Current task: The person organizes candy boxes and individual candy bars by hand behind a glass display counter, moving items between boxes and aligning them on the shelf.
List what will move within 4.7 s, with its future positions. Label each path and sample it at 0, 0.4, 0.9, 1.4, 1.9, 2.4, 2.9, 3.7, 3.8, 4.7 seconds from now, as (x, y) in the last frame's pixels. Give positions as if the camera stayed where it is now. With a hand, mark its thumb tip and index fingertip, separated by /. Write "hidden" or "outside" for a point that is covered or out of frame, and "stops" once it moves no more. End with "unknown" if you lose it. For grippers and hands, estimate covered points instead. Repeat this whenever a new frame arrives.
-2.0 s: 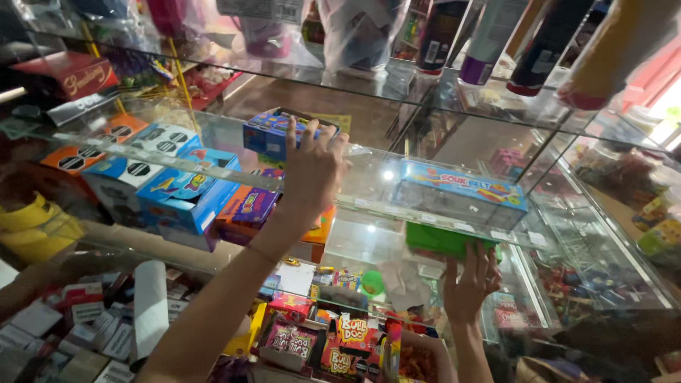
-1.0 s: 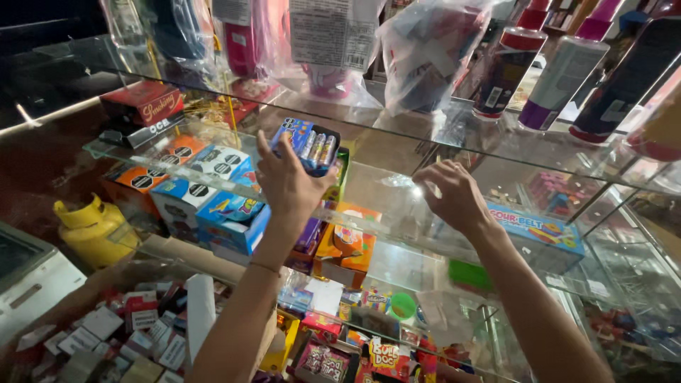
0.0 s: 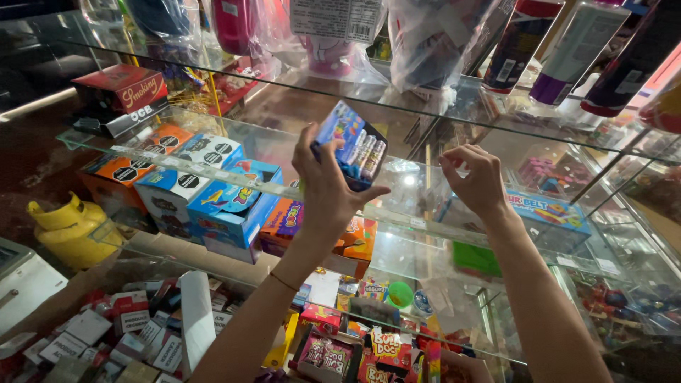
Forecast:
dark blue candy display box: (353, 149) (317, 138) (396, 162) (404, 178) (389, 173) (384, 174) (384, 174) (410, 179) stops
candy tube with blue ends: hidden hidden hidden hidden (403, 183) (413, 172) (460, 164) (478, 182) (479, 183) hidden
candy tube with blue ends: hidden hidden hidden hidden hidden hidden hidden (418, 181) (419, 180) (489, 183)
left hand: (386, 189)/(339, 143) (329, 157)/(291, 131) (418, 188)/(374, 148) (402, 183)/(380, 163) (358, 145)/(345, 155) (345, 142)/(336, 157) (344, 143)/(336, 156) (414, 175)/(420, 170) (418, 182)/(418, 175) (498, 188)/(504, 176)
right hand: (442, 160)/(443, 161) (441, 163)/(443, 162) (448, 157)/(449, 158) (440, 163)/(441, 162) (422, 169)/(415, 165) (435, 156)/(433, 148) (473, 169)/(484, 159) (501, 170)/(507, 174) stops

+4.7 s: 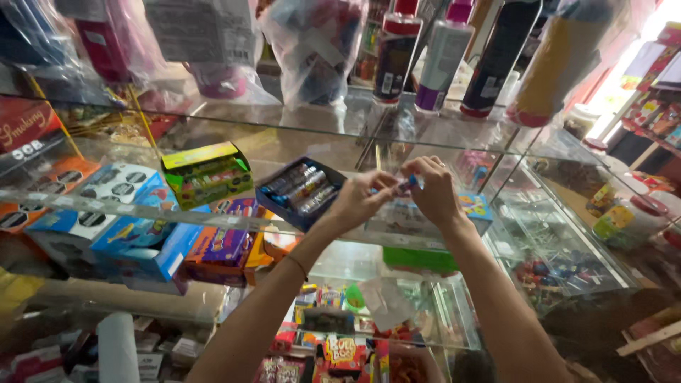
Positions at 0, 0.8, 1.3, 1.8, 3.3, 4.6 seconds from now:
left hand: (395, 192)/(401, 180) (395, 196)/(390, 179) (378, 193)/(387, 175) (377, 199)/(389, 183) (381, 201)/(390, 183) (379, 202)/(391, 191)
right hand: (406, 177)/(405, 176) (405, 178)/(398, 173) (385, 203)/(389, 191) (388, 206)/(393, 190) (388, 202)/(394, 193) (389, 198)/(398, 190)

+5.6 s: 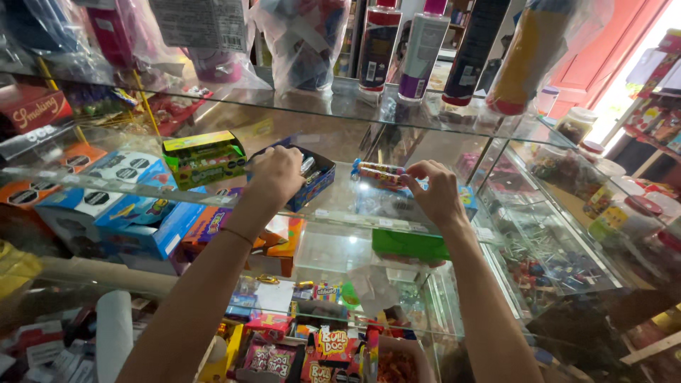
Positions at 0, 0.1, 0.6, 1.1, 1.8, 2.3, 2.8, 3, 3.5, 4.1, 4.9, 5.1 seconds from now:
candy tube with blue ends: (305, 164) (310, 168) (389, 174) (393, 170) (390, 170) (388, 180) (375, 179) (378, 177) (404, 167) (425, 174) (422, 178) (420, 178)
left hand: (300, 171)/(295, 169) (302, 173)/(296, 170) (381, 183)/(379, 174) (376, 177)/(376, 167) (374, 176)/(373, 167) (379, 189)/(378, 175) (361, 186)/(368, 165) (361, 185)/(370, 167) (361, 187)/(366, 165) (362, 186)/(368, 171) (334, 168)/(344, 158) (289, 163)/(294, 155)
right hand: (402, 176)/(407, 172) (403, 176)/(407, 173) (408, 168)/(410, 171) (408, 168)/(409, 171) (408, 168)/(409, 170) (392, 189)/(398, 164) (394, 194)/(397, 178) (393, 195)/(396, 173) (413, 171)/(417, 166) (436, 188)/(431, 173) (433, 164)/(432, 162) (430, 163)/(427, 161)

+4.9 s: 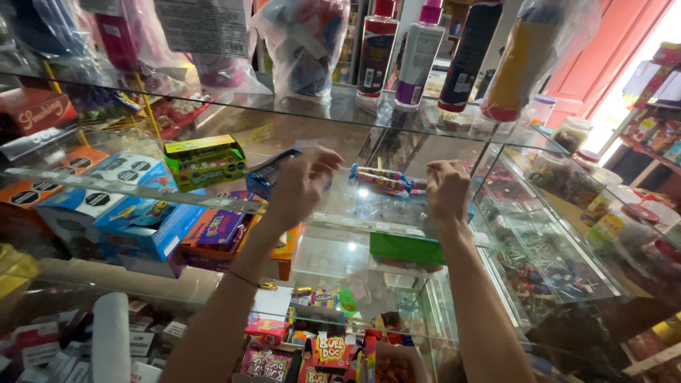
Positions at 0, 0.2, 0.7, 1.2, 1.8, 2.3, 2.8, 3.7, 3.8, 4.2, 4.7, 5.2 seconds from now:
candy tube with blue ends: hidden hidden (289, 163) (330, 161) (380, 185) (380, 184) (375, 190) (380, 187) (380, 186) (381, 188) stops
left hand: (331, 172)/(342, 162) (287, 167)/(293, 159) (283, 174)/(274, 170) (307, 174)/(317, 160) (371, 191)/(366, 190) (380, 196)/(372, 176) (366, 194)/(363, 165) (361, 190)/(369, 176) (362, 190)/(369, 178) (350, 170)/(354, 161) (285, 162)/(283, 151) (389, 179)/(392, 143)
right hand: (430, 171)/(428, 169) (426, 169)/(424, 167) (424, 171)/(421, 168) (419, 170)/(418, 168) (392, 186)/(392, 179) (394, 192)/(399, 174) (388, 204)/(391, 187) (395, 198)/(400, 186) (396, 198)/(400, 185) (402, 175)/(408, 178) (401, 175)/(408, 178) (393, 180)/(420, 144)

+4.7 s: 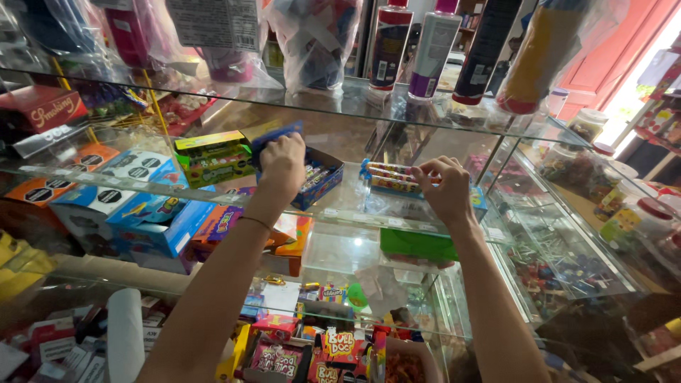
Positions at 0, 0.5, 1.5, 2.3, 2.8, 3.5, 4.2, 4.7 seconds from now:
candy tube with blue ends: (426, 176) (440, 177) (440, 177) (430, 173) (425, 173) (427, 173) stops
candy tube with blue ends: (390, 184) (395, 185) (404, 188) (398, 181) (398, 182) (388, 179) stops
candy tube with blue ends: hidden (410, 164) (451, 194) (432, 185) stops
candy tube with blue ends: hidden hidden hidden hidden hidden hidden (304, 156) (395, 150)
left hand: (294, 158)/(292, 146) (400, 175)/(403, 138) (395, 188)/(401, 184) (380, 185)/(386, 176) (386, 177)/(391, 182) (289, 159)/(288, 155) (297, 165)/(288, 148) (393, 151)/(388, 128)
right hand: (412, 170)/(418, 173) (405, 175)/(433, 138) (448, 201)/(451, 190) (440, 181)/(438, 178) (425, 179)/(430, 178) (426, 174)/(428, 174) (425, 175)/(427, 174) (435, 157)/(428, 159)

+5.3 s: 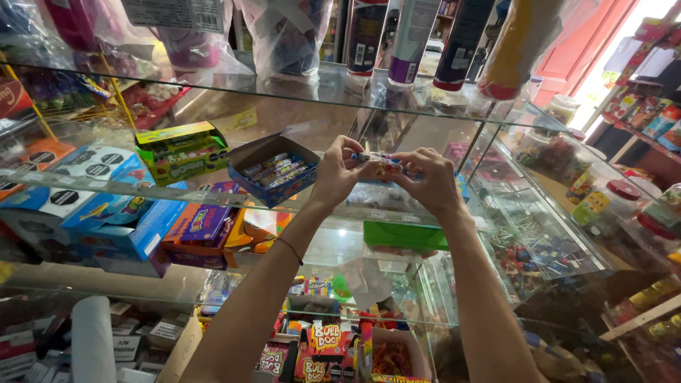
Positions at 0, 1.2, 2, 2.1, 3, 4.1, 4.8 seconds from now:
candy tube with blue ends: hidden hidden hidden hidden (281, 148) (379, 170) (375, 174)
left hand: (377, 162)/(364, 150) (374, 170)/(372, 155) (378, 169)/(377, 156) (365, 165)/(370, 156) (274, 150)/(276, 131) (369, 178)/(369, 165) (355, 172)/(358, 178)
right hand: (387, 179)/(392, 157) (411, 167)/(423, 164) (407, 162)/(408, 161) (407, 159)/(409, 158) (406, 159)/(406, 157) (387, 177)/(389, 158) (390, 185)/(390, 176)

